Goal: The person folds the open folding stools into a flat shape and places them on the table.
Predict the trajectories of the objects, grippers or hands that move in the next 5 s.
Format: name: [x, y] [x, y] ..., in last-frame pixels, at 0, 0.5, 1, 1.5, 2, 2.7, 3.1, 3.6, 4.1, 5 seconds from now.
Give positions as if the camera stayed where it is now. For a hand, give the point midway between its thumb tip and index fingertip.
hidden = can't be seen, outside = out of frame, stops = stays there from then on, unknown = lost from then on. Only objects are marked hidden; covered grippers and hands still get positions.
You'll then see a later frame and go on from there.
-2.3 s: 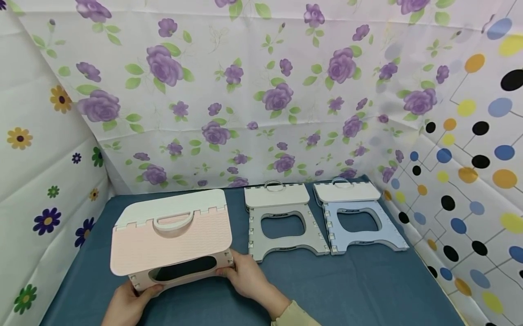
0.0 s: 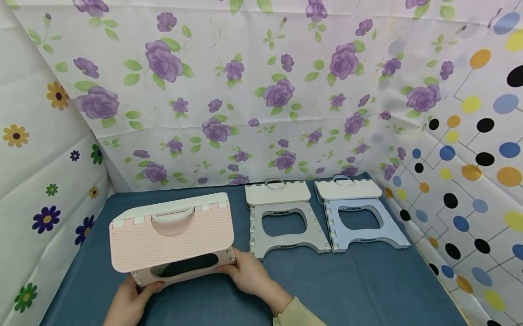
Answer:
pink and white folding stool: [173, 241] [171, 243] [170, 246] [170, 247] [169, 245] [168, 248] [166, 247] [174, 235] [187, 232] hidden
left hand: [160, 269] [158, 270] [159, 270] [156, 262] [152, 261] [155, 265] [155, 265] [148, 261] [146, 248] unknown
right hand: [215, 258] [213, 260] [213, 260] [219, 253] [220, 245] [221, 252] [222, 251] [218, 252] [219, 246] unknown

